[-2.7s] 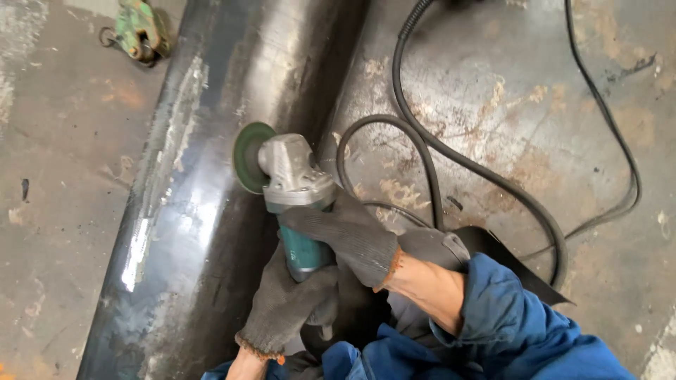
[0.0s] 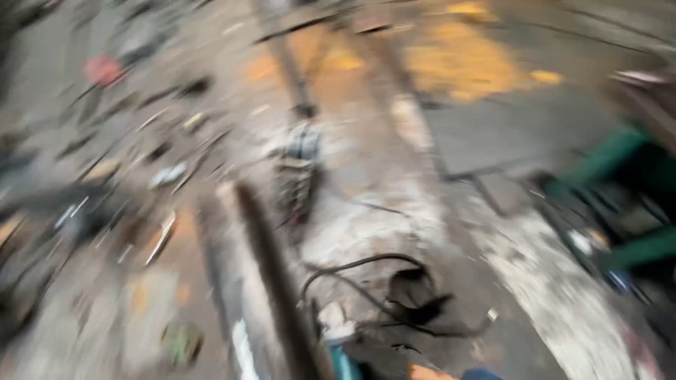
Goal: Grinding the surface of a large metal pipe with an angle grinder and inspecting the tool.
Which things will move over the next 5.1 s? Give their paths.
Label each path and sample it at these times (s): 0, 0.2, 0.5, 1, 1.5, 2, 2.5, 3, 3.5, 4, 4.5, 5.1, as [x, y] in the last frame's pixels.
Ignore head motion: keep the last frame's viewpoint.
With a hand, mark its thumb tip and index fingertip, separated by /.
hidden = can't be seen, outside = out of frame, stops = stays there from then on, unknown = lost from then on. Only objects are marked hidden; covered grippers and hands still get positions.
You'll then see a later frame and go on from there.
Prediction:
teal angle grinder: hidden outside outside [386, 373] [409, 327] [436, 249] [444, 232] [450, 244] [407, 262] [435, 281] [421, 262] [433, 276]
green grinding disc: hidden [292, 356] [318, 357] [384, 321] [420, 282] [434, 208] [430, 188] [460, 189] [403, 207] [434, 222] [419, 204] hidden
metal lock nut: hidden hidden hidden hidden hidden hidden hidden [460, 189] [406, 207] hidden hidden hidden

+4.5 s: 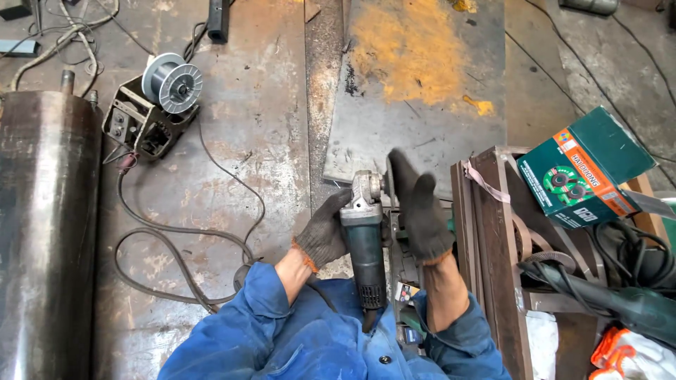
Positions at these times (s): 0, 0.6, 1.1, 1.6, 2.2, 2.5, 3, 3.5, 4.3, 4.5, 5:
teal angle grinder: [365, 243] [370, 262] [358, 256] [356, 259] [363, 253] [366, 253] [371, 257] [373, 258] [388, 258] [376, 251] [373, 245]
green grinding disc: [390, 182] hidden hidden hidden [384, 204] [392, 197] [398, 197] [399, 203] [446, 206] [567, 241] outside
metal lock nut: hidden hidden hidden hidden hidden hidden hidden hidden [443, 204] [559, 242] hidden
left hand: [345, 191]/[378, 192] [356, 208]/[385, 215] [340, 209]/[370, 213] [340, 219]/[364, 218] [338, 202]/[374, 209] [346, 203]/[376, 210] [351, 206]/[382, 212] [356, 207]/[387, 213] [366, 200]/[407, 213] [350, 201]/[396, 216] [344, 210]/[389, 206]
right hand: [433, 177]/[396, 153] [386, 192]/[375, 171] [360, 182]/[354, 172] [360, 198]/[357, 194] [392, 212]/[405, 185] [392, 228]/[409, 197] [394, 220]/[416, 181] [401, 233]/[417, 194] [447, 218]/[449, 199] [568, 254]/[572, 235] outside

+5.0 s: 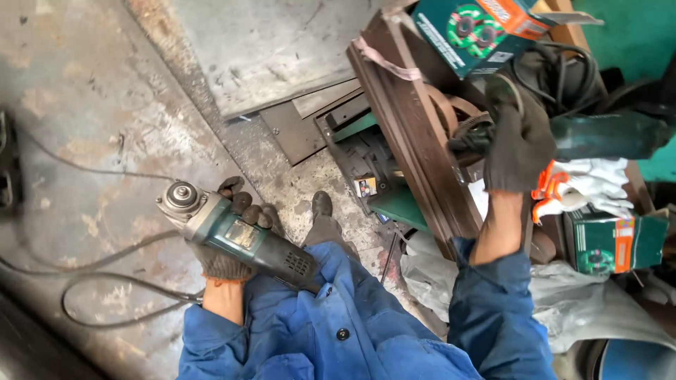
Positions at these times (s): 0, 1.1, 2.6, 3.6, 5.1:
teal angle grinder: [241, 236] [269, 227] [280, 240] [279, 244] [275, 233]
green grinding disc: [505, 97] [432, 185] hidden hidden hidden
brown flap disc: [542, 247] [542, 247] [221, 191] [255, 196] [249, 200]
metal lock nut: hidden hidden hidden [331, 190] [275, 174]
left hand: [178, 228]/[232, 184] [229, 185]/[273, 186] [221, 207]/[284, 203] [244, 197]/[279, 187] [243, 222]/[271, 208]
right hand: [513, 106]/[517, 88] [438, 187]/[436, 174] [280, 168]/[279, 173] [328, 177]/[332, 181] [277, 167]/[277, 168]

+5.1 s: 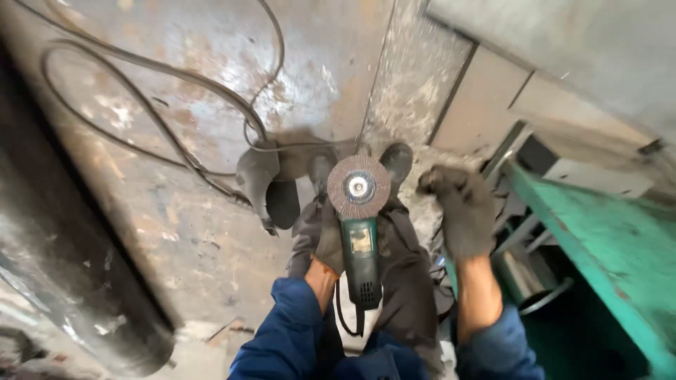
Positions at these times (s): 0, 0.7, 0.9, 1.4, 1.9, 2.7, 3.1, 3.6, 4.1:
teal angle grinder: [360, 241] outside outside outside outside outside outside outside outside
brown flap disc: [359, 187] [342, 367] outside outside outside hidden outside hidden outside
metal lock nut: [426, 185] outside outside outside outside hidden hidden hidden hidden
left hand: [326, 194]/[374, 200] [288, 318]/[377, 349] outside outside outside outside outside outside outside
right hand: [439, 179]/[434, 176] outside outside outside outside unknown

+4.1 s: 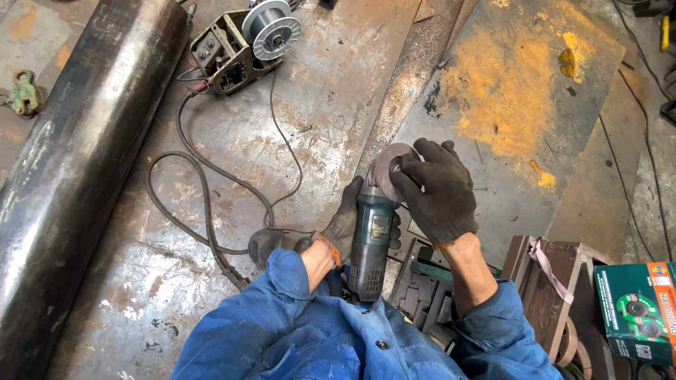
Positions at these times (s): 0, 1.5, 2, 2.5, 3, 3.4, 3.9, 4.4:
brown flap disc: [398, 172] [407, 175] [404, 178] [409, 185] [410, 185] [407, 177] [409, 180] [424, 186]
metal lock nut: [400, 170] [408, 174] [405, 176] [406, 180] [407, 185] [407, 176] [410, 178] hidden
left hand: [356, 176]/[398, 206] [363, 174]/[402, 208] [363, 174]/[404, 207] [366, 180]/[403, 218] [370, 185]/[407, 219] [364, 178]/[404, 209] [364, 184]/[402, 214] [369, 181]/[388, 189]
right hand: [392, 175]/[400, 173] [413, 179]/[413, 163] [402, 185]/[416, 169] [404, 183]/[411, 149] [401, 184]/[409, 159] [419, 181]/[427, 156] [419, 186]/[426, 160] [419, 197]/[455, 153]

